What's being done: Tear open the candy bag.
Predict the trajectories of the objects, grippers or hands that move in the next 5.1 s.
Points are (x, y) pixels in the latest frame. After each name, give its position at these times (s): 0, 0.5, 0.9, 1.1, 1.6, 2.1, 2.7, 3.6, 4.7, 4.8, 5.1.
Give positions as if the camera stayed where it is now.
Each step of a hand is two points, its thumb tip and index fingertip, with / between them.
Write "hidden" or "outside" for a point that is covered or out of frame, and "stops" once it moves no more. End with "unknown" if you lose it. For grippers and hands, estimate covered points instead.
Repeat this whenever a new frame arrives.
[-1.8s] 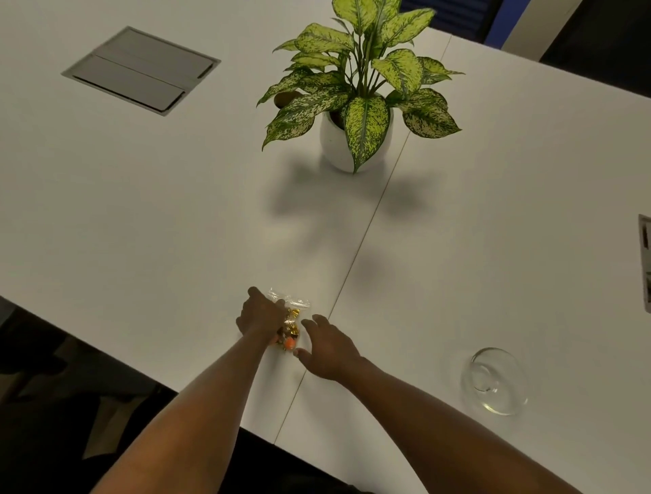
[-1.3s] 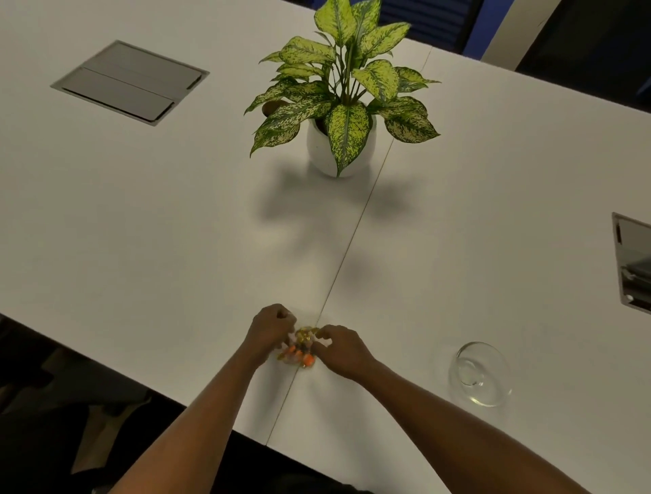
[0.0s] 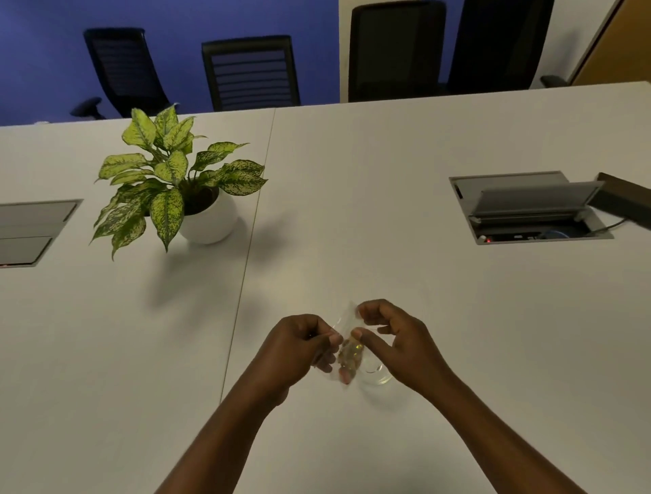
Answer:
clear plastic candy bag: (348, 347) (356, 346) (359, 348) (358, 348) (364, 344) (369, 347) (369, 348) (374, 329) (366, 334) (364, 334) (363, 326)
gold and orange wrapped candies: (349, 360) (355, 363) (358, 364) (356, 365) (362, 358) (368, 351) hidden hidden hidden hidden (361, 321)
left hand: (335, 334)/(336, 346) (355, 338)/(351, 349) (366, 339)/(353, 346) (360, 332)/(355, 341) (358, 329)/(360, 340) (358, 333)/(363, 337) (368, 315)/(362, 341) (367, 305)/(357, 328) (365, 315)/(369, 335) (360, 317)/(366, 336) (349, 322)/(352, 337)
right hand: (356, 331)/(357, 317) (358, 323)/(356, 339) (368, 323)/(364, 334) (369, 325)/(367, 337) (368, 325)/(368, 340) (365, 320)/(366, 340) (366, 321)/(365, 340) (371, 303)/(372, 320) (362, 310)/(365, 330) (364, 312)/(365, 331) (370, 312)/(375, 330)

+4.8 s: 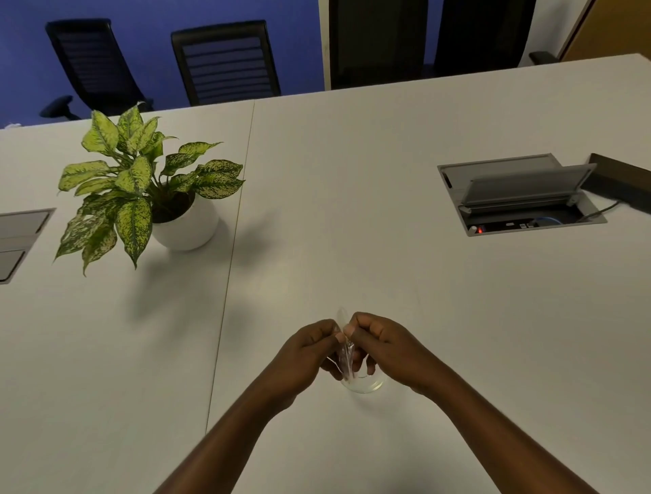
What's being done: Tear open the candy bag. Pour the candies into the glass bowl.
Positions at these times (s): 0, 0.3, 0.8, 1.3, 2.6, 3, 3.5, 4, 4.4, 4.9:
clear plastic candy bag: (345, 352) (344, 342) (345, 343) (344, 345) (332, 364) (326, 371) (329, 385) (330, 382) (332, 376) (333, 376)
gold and orange wrapped candies: hidden (342, 337) (346, 340) (342, 342) (327, 372) (320, 373) (326, 389) (325, 384) (325, 372) (328, 373)
left hand: (342, 331)/(349, 352) (331, 336)/(335, 352) (340, 331)/(342, 355) (332, 345)/(329, 359) (315, 376)/(329, 407) (306, 391)/(312, 395) (310, 404)/(316, 400) (308, 388)/(314, 403) (305, 388)/(310, 399) (305, 382)/(313, 393)
right hand: (346, 325)/(348, 344) (353, 324)/(359, 343) (351, 331)/(352, 350) (359, 337)/(364, 353) (348, 346)/(338, 361) (354, 354)/(346, 363) (347, 370)/(343, 379) (357, 360)/(351, 373) (355, 352)/(358, 375) (362, 355)/(361, 376)

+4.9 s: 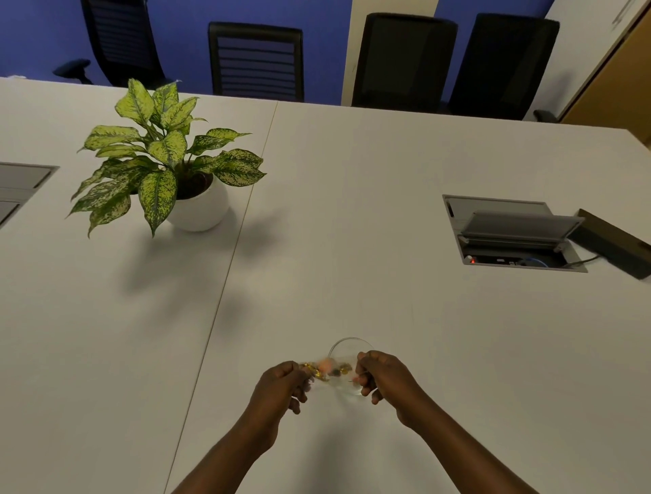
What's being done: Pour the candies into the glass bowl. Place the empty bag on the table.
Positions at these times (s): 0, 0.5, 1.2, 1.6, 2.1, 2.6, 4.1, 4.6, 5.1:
clear plastic candy bag: (332, 372) (333, 372) (332, 373) (331, 372) (333, 374) (330, 371) (324, 370) (304, 374) (239, 382)
gold and orange wrapped candies: (328, 369) (332, 369) (333, 371) (333, 368) (335, 370) (335, 368) (349, 365) stops
left hand: (303, 374)/(311, 385) (302, 371)/(311, 383) (301, 376)/(304, 380) (306, 372)/(310, 363) (306, 361)/(310, 369) (299, 360)/(304, 365) (296, 380)/(303, 355) (268, 387)/(274, 367) (199, 407)/(185, 373)
right hand: (361, 357)/(359, 375) (360, 355)/(357, 372) (359, 358)/(357, 375) (360, 360)/(356, 376) (364, 362)/(361, 378) (364, 361)/(360, 377) (356, 370)/(356, 364) (328, 371)/(323, 371) (260, 365)/(253, 362)

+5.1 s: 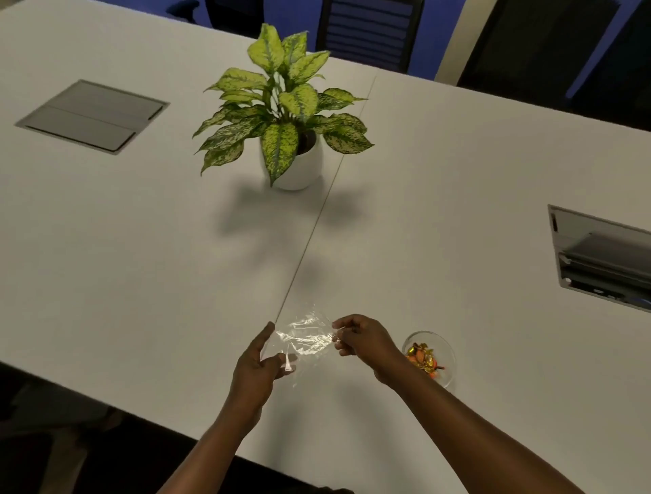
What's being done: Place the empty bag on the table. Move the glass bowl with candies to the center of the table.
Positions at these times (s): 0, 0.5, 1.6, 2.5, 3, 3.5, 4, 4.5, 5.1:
clear plastic candy bag: (304, 342) (247, 331) (238, 335) (215, 332) (215, 332) (215, 332) hidden hidden hidden
gold and orange wrapped candies: (423, 360) (423, 360) (423, 360) (423, 360) (424, 347) (436, 251) (435, 199) stops
small glass bowl: (428, 360) (428, 360) (428, 360) (428, 360) (428, 346) (440, 248) (439, 195) stops
left hand: (283, 358)/(274, 323) (222, 346)/(212, 327) (255, 365)/(232, 337) (415, 365)/(397, 331) (412, 354)/(400, 315) (423, 255)/(414, 223) (424, 200)/(418, 176) (423, 198)/(416, 181) (426, 219)/(407, 204)
right hand: (342, 335)/(336, 330) (272, 311)/(267, 313) (272, 314)/(279, 304) (445, 361)/(455, 353) (443, 354)/(444, 342) (452, 257)/(456, 248) (449, 205)/(451, 202) (445, 204)/(445, 203) (444, 214)/(452, 219)

